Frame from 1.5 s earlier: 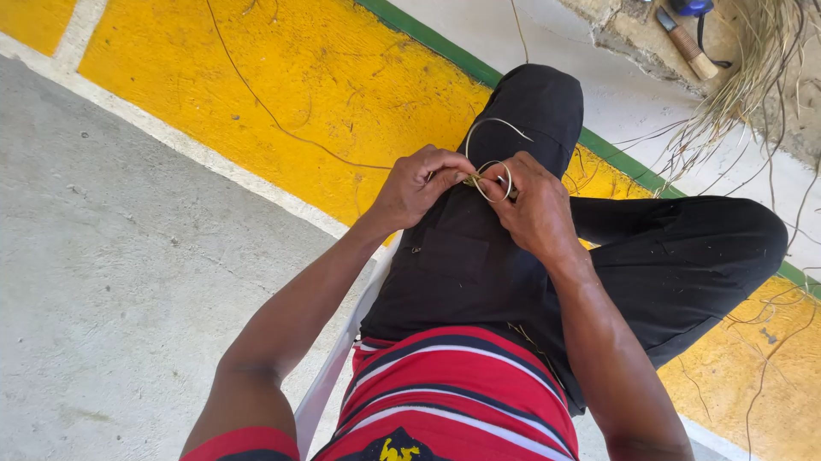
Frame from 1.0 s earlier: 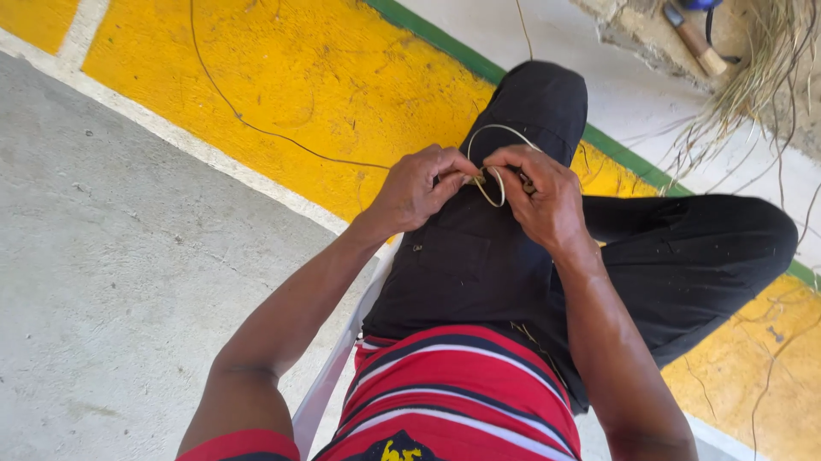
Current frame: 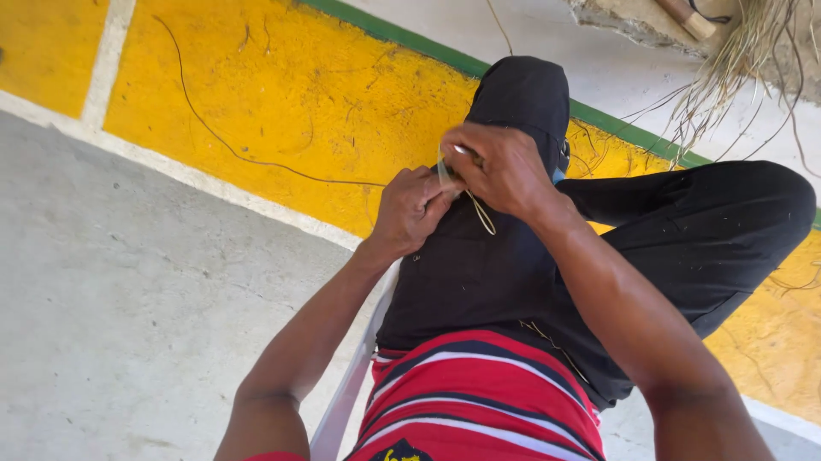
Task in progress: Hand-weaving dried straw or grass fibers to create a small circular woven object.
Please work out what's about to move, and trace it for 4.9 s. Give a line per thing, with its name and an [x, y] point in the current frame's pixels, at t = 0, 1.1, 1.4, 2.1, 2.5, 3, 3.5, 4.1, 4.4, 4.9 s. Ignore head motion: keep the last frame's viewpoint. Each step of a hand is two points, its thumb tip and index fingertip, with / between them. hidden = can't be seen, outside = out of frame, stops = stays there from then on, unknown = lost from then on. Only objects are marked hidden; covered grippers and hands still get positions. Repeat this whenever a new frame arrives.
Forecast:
small woven straw disc with trailing strands: [458, 187] [487, 172] [481, 170] [484, 172] [492, 181] [501, 183] [500, 188] [501, 198] [505, 196] [515, 195]
wooden-handled awl with blue end: [467, 154] [533, 190] [526, 196] [514, 215] [510, 221] [528, 216] [533, 226] [532, 227] [525, 223] [559, 170]
left hand: [453, 196]/[461, 186] [447, 132]/[439, 126] [486, 180]/[486, 164] [486, 182]/[486, 168] [492, 190]/[500, 170] [499, 196]/[509, 172] [502, 200]/[505, 185] [501, 210]/[501, 197] [496, 207]/[504, 194] [513, 202]/[516, 197]
right hand: [448, 149]/[450, 143] [496, 178]/[489, 175] [493, 181]/[485, 174] [502, 218]/[514, 179] [512, 218]/[502, 203] [516, 220]/[513, 194] [516, 230]/[518, 194] [515, 233]/[518, 201] [513, 228]/[513, 203] [532, 150]/[525, 152]

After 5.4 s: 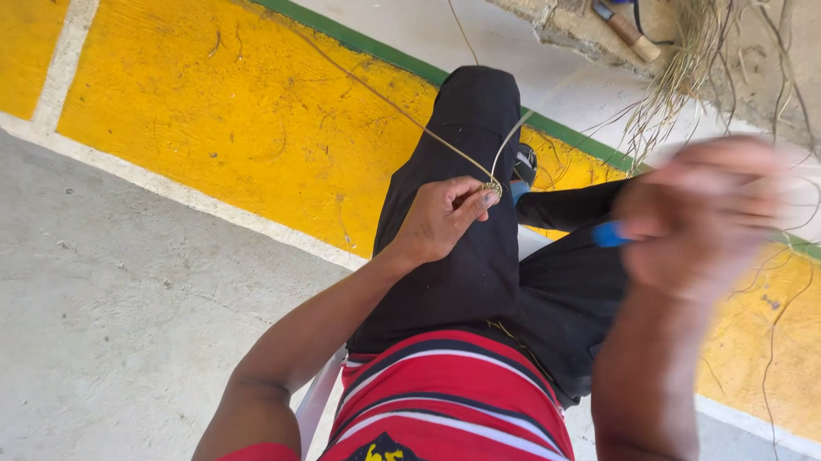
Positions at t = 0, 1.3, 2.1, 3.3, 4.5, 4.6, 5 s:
small woven straw disc with trailing strands: [493, 190] [491, 189] [487, 197] [434, 173] stops
wooden-handled awl with blue end: [629, 230] [570, 210] [534, 210] [468, 178] [470, 186] [469, 189] [472, 168]
left hand: [494, 196]/[489, 203] [496, 197]/[490, 204] [488, 208]/[485, 199] [402, 185]/[419, 171] [422, 180]/[425, 170] [426, 180]/[428, 168] [426, 186]/[435, 179]
right hand: [717, 179]/[698, 182] [539, 185]/[551, 177] [497, 210]/[494, 196] [451, 179]/[451, 170] [442, 183]/[442, 173] [443, 185]/[444, 173] [441, 161]/[441, 154]

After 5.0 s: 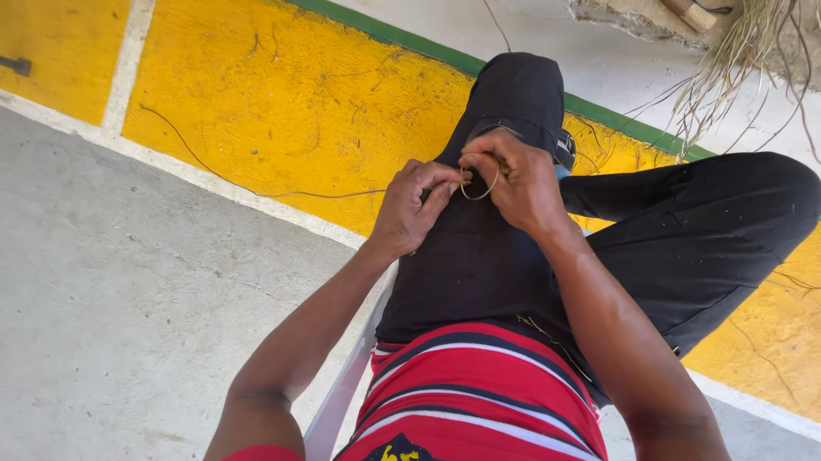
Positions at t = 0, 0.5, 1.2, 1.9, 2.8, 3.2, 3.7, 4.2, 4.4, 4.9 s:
small woven straw disc with trailing strands: [464, 177] [463, 180] [478, 187] [473, 187] [472, 197] [490, 206] [459, 167] [463, 169] [464, 173] [469, 173]
wooden-handled awl with blue end: [502, 166] [541, 175] [471, 21] [557, 192] [519, 209] [533, 191] [494, 167] [500, 175] [507, 175] [506, 185]
left hand: [453, 186]/[463, 179] [448, 188]/[465, 175] [451, 187]/[465, 173] [464, 175]/[476, 172] [463, 185]/[476, 181] [474, 191]/[492, 187] [451, 162]/[463, 158] [454, 168]/[461, 162] [459, 177]/[462, 167] [462, 181]/[472, 166]
right hand: [469, 160]/[468, 153] [496, 172]/[497, 134] outside [510, 182]/[510, 178] [482, 199]/[482, 189] [495, 196]/[486, 185] [467, 177]/[471, 163] [472, 176]/[478, 168] [477, 178]/[484, 170] [480, 172]/[484, 167]

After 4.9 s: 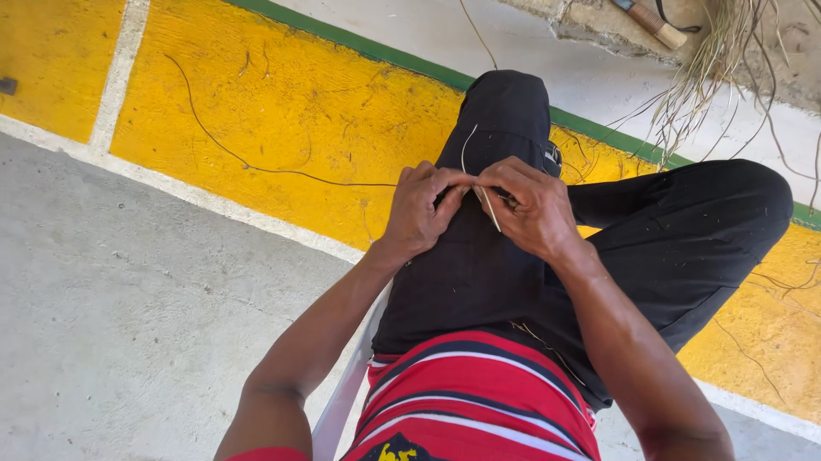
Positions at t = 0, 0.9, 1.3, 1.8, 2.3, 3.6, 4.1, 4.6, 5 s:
small woven straw disc with trailing strands: [471, 187] [475, 190] [501, 168] [503, 167] [478, 158] [506, 188] stops
wooden-handled awl with blue end: [507, 199] [535, 191] [546, 188] [538, 196] [515, 253] [530, 211] [542, 218] [533, 216] [523, 207]
left hand: [464, 195]/[473, 180] [465, 191]/[480, 174] [501, 153]/[510, 126] [501, 174]/[504, 166] [484, 167]/[493, 159] [507, 204]/[513, 187] [506, 194]/[512, 179] stops

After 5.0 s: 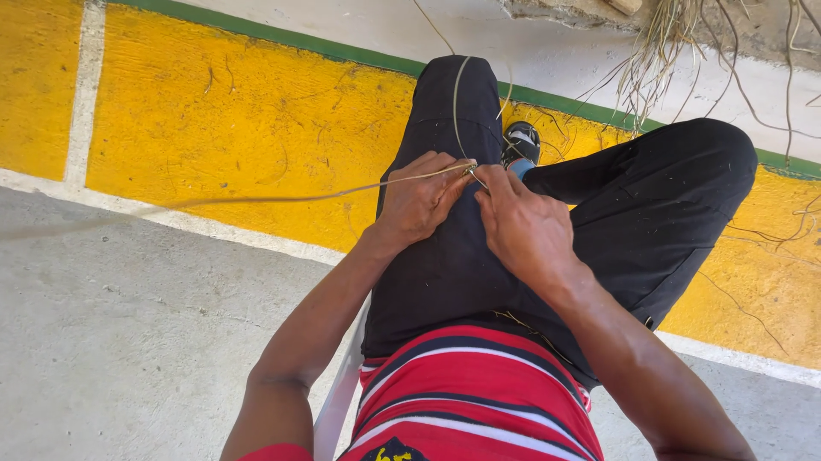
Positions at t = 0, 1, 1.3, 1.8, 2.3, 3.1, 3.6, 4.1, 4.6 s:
small woven straw disc with trailing strands: [470, 169] [474, 165] [477, 170] [471, 171] [474, 173] [474, 170] [474, 175] [472, 175] [478, 202]
wooden-handled awl with blue end: [486, 191] [502, 187] [513, 158] [787, 106] [544, 184] [531, 190] [522, 194] [515, 194] [522, 182]
left hand: [468, 182]/[474, 163] [473, 177]/[474, 164] [474, 173]/[487, 174] [469, 176]/[487, 179] [471, 178]/[486, 184] [474, 180]/[489, 182] [474, 184]/[491, 185] [474, 186]/[488, 188] [474, 203]/[485, 208]
right hand: [478, 196]/[482, 176] [488, 194]/[489, 172] [488, 136]/[482, 136] [777, 57]/[726, 72] [501, 170]/[505, 160] [487, 179]/[491, 169] [484, 175]/[491, 169] [483, 183]/[484, 176] [490, 196]/[480, 186]

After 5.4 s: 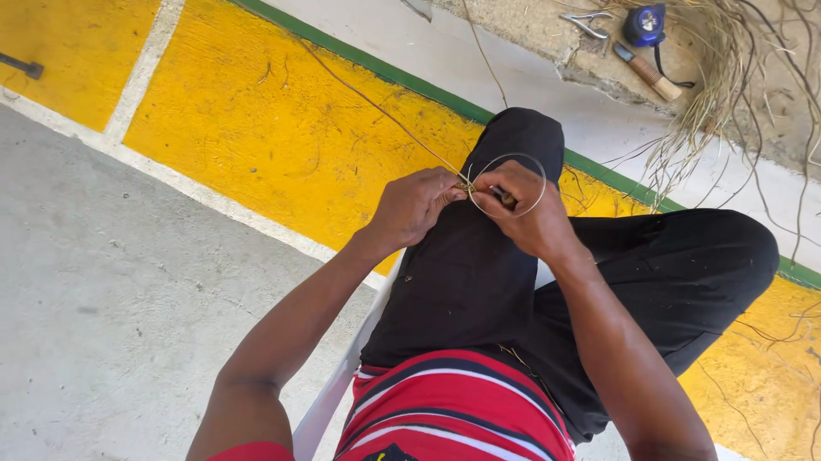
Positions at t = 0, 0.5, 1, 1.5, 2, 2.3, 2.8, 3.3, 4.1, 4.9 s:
small woven straw disc with trailing strands: [464, 187] [469, 189] [475, 193] [475, 198] [475, 202] [481, 202] [481, 194] [486, 209] [487, 214] [468, 184]
wooden-handled awl with blue end: [504, 197] [507, 196] [507, 177] [515, 170] [513, 124] [507, 189] [526, 35] [552, 221] [526, 228] [518, 190]
left hand: [462, 194]/[460, 189] [462, 189]/[468, 183] [465, 200]/[471, 191] [464, 204]/[479, 194] [463, 206]/[480, 196] [467, 209]/[484, 199] [463, 196]/[467, 179] [478, 202]/[487, 199] [484, 200]/[497, 195] [460, 172]/[475, 168]
right hand: [476, 196]/[478, 186] [483, 198]/[485, 190] [481, 173]/[482, 166] [487, 180]/[482, 166] [481, 125]/[479, 111] [479, 174]/[473, 170] [491, 42]/[480, 40] [512, 212]/[511, 204] [495, 217]/[492, 207] [495, 183]/[499, 170]

